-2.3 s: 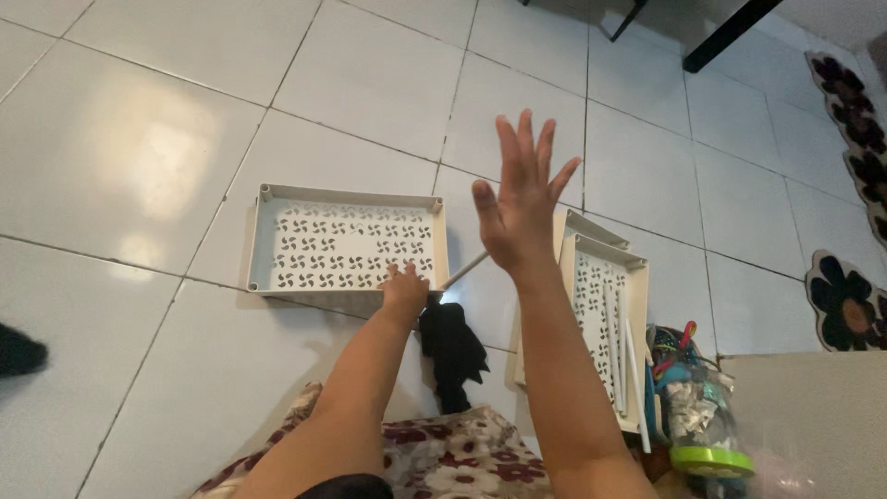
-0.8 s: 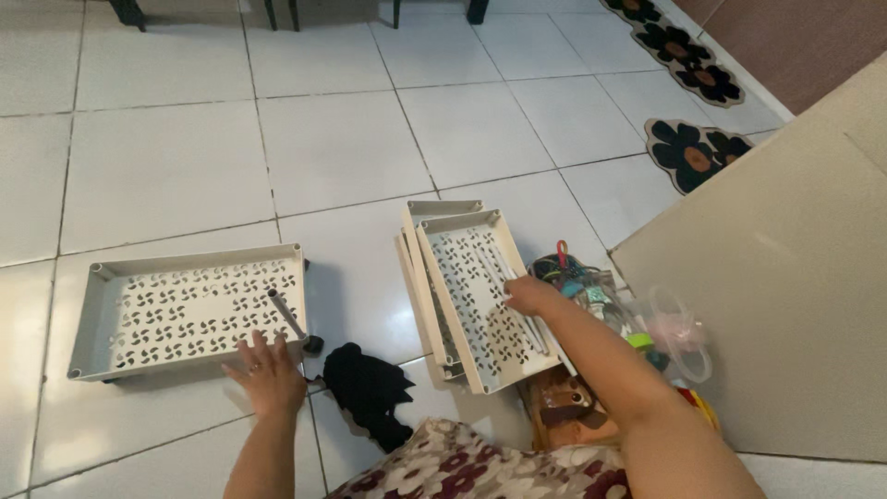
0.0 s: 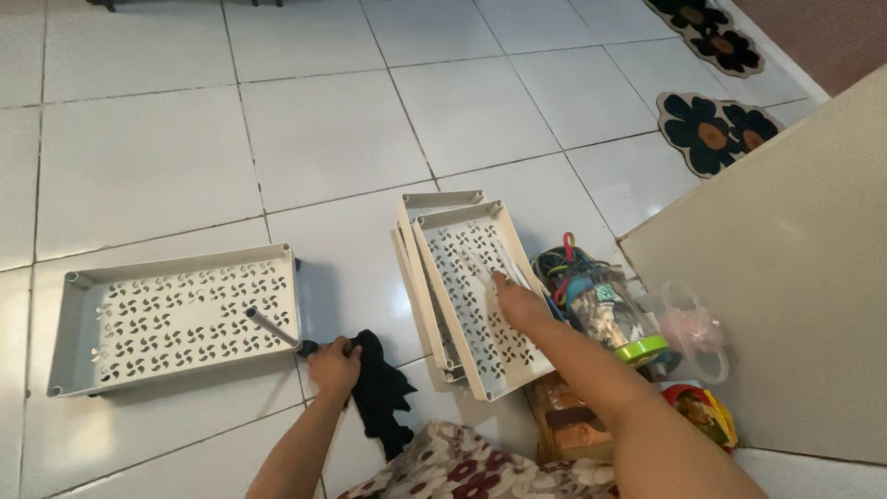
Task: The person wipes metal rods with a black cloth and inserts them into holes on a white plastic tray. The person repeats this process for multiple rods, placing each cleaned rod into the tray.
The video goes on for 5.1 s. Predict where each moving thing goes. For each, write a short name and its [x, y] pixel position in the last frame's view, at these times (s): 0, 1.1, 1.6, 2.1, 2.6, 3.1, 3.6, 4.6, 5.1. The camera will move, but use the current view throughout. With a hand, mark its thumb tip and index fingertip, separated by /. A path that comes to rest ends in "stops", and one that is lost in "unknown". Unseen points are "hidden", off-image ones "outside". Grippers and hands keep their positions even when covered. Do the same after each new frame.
black cloth: [380, 388] [283, 205] [211, 226] [272, 136] [247, 37] [348, 73] [361, 71] [227, 139] [236, 170]
white metal rod: [488, 277] outside outside [52, 99] [216, 7] [277, 102] [255, 115] outside [69, 46]
left hand: [360, 347]/[349, 343] outside outside/[41, 62] outside/[48, 74] [213, 42]/[227, 54] [284, 129]/[288, 135] [228, 39]/[258, 55] [112, 22]/outside outside
right hand: [510, 299]/[501, 277] [254, 70]/[232, 16] [169, 74]/[180, 46] [227, 89]/[231, 56] outside outside outside [182, 132]/outside [202, 168]/[190, 88]

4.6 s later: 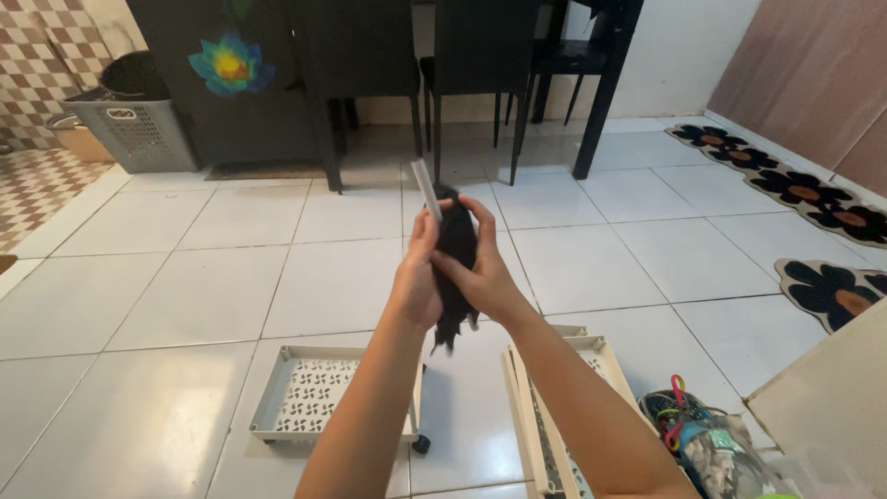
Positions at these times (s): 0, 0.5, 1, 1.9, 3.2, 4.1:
black cloth: [455, 263] [441, 282] [472, 251] [516, 254] [474, 285] [513, 275]
white metal rod: [434, 211] [401, 227] [410, 251] [429, 278] [402, 217] [470, 247]
left hand: [427, 221]/[448, 209] [378, 208]/[392, 208] [412, 218]/[410, 206] [424, 221]/[444, 239] [400, 215]/[406, 206] [471, 257]/[469, 259]
right hand: [437, 260]/[456, 207] [424, 280]/[430, 244] [504, 223]/[492, 201] [533, 220]/[523, 200] [463, 285]/[476, 250] [549, 231]/[544, 227]

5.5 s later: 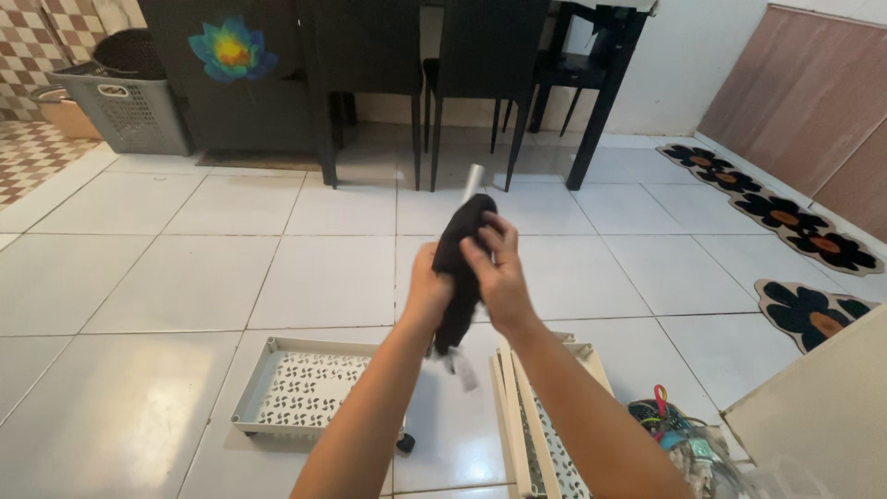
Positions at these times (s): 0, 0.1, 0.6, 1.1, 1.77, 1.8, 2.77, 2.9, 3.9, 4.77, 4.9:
black cloth: [459, 266] [470, 278] [550, 264] [473, 279] [466, 313] [466, 313] [466, 299] [465, 314] [481, 314] [472, 359] [468, 359]
white metal rod: [464, 208] [485, 216] [484, 245] [494, 235] [475, 236] [473, 233] [436, 256] [467, 265] [478, 304] [436, 256] [425, 249]
left hand: [457, 254]/[467, 249] [467, 259]/[473, 263] [483, 259]/[482, 254] [463, 275]/[477, 268] [489, 235]/[487, 229] [485, 231]/[486, 227] [434, 265]/[444, 274] [458, 286]/[461, 295] [457, 270]/[451, 264] [442, 257]/[450, 255] [439, 252]/[445, 246]
right hand: [473, 238]/[470, 228] [473, 234]/[484, 217] [572, 236]/[594, 237] [474, 244]/[490, 219] [448, 264]/[465, 252] [446, 267]/[463, 255] [476, 271]/[476, 266] [470, 269]/[480, 267] [468, 266]/[476, 258] [440, 303]/[446, 288] [440, 306]/[447, 291]

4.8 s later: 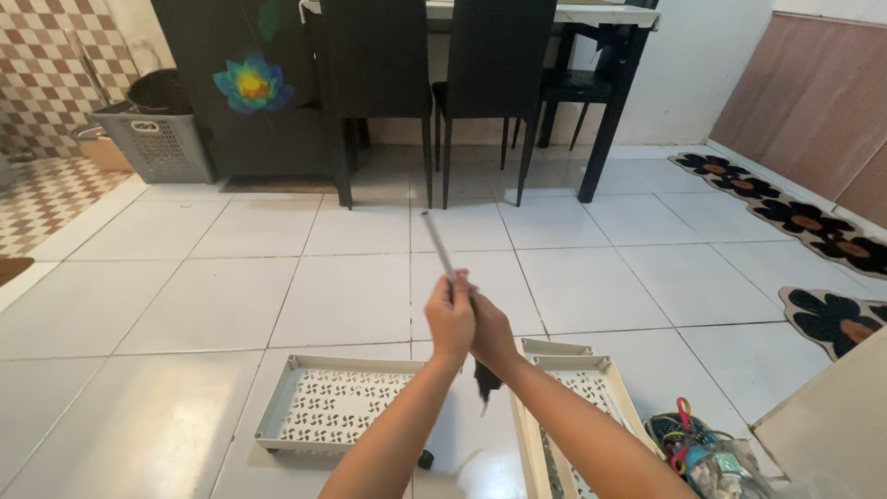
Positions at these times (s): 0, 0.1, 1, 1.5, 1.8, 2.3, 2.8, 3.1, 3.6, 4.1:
black cloth: [486, 371] [482, 372] [501, 322] [496, 329] [460, 326] [460, 312] [489, 335] [478, 334] [472, 357] [506, 284]
white metal rod: [449, 270] [438, 264] [494, 300] [476, 298] [431, 270] [406, 277] [479, 291] [464, 287] [458, 277] [509, 266]
left hand: [455, 271]/[462, 269] [452, 266]/[457, 261] [490, 311]/[481, 310] [502, 291]/[501, 294] [450, 263]/[456, 276] [434, 273]/[420, 288] [503, 319]/[493, 307] [492, 297]/[482, 300] [478, 273]/[479, 282] [494, 276]/[495, 292]
right hand: [453, 316]/[460, 301] [454, 320]/[461, 304] [514, 265]/[515, 266] [510, 268]/[508, 257] [480, 294]/[474, 287] [523, 272]/[525, 276] [508, 265]/[514, 275] [515, 262]/[514, 274] [485, 330]/[473, 301] [503, 267]/[512, 251]

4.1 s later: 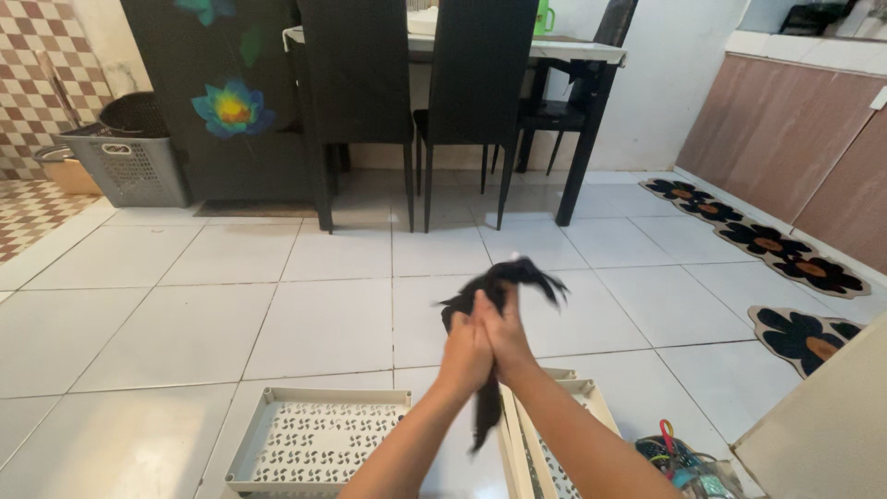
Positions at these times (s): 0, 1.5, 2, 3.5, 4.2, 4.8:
black cloth: [489, 312] [480, 379] [458, 415] [505, 386] [493, 414] [483, 402]
white metal rod: [492, 294] [474, 294] [421, 297] [477, 333] [436, 344] [462, 331]
left hand: [477, 304]/[479, 320] [479, 299]/[474, 291] [432, 301]/[435, 289] [469, 330]/[477, 337] [421, 330]/[423, 323] [456, 337]/[451, 331]
right hand: [485, 296]/[494, 279] [455, 324]/[454, 310] [438, 364]/[445, 355] [475, 312]/[468, 314] [458, 378]/[453, 361] [457, 336]/[453, 334]

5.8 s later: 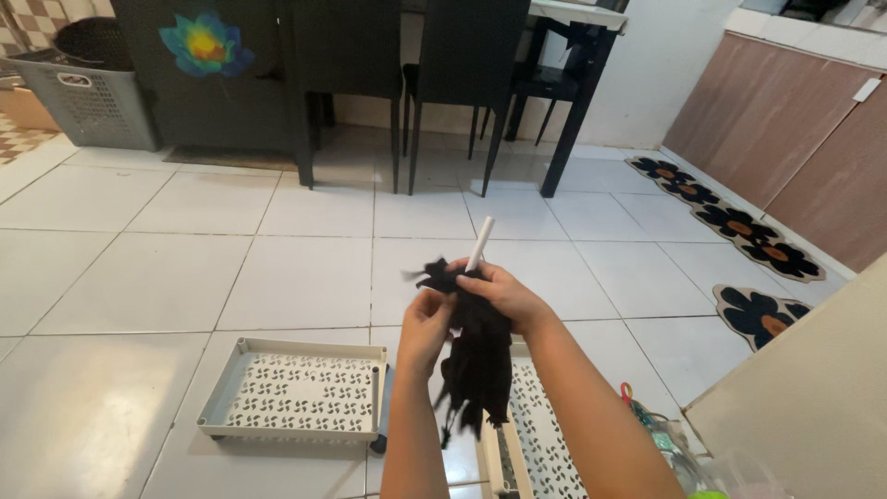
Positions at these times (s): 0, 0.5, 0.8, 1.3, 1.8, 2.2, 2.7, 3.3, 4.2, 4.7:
black cloth: [475, 349] [468, 361] [488, 361] [464, 349] [509, 295] [477, 321] [465, 364] [489, 362] [491, 303] [477, 356]
white metal rod: [466, 274] [434, 284] [392, 294] [453, 275] [460, 272] [469, 270] [443, 293] [381, 308] [446, 316] [463, 291]
left hand: [453, 294]/[447, 300] [444, 280]/[441, 279] [362, 279]/[368, 267] [442, 288]/[441, 291] [432, 304]/[430, 305] [444, 297]/[456, 303] [448, 300]/[439, 283] [363, 289]/[372, 271] [441, 311]/[439, 314] [442, 303]/[422, 287]
right hand: [465, 281]/[454, 273] [431, 322]/[420, 302] [453, 329]/[454, 321] [446, 280]/[441, 276] [556, 233]/[556, 232] [484, 254]/[482, 233] [435, 320]/[429, 309] [453, 320]/[455, 311] [536, 244]/[526, 245] [449, 298]/[445, 297]

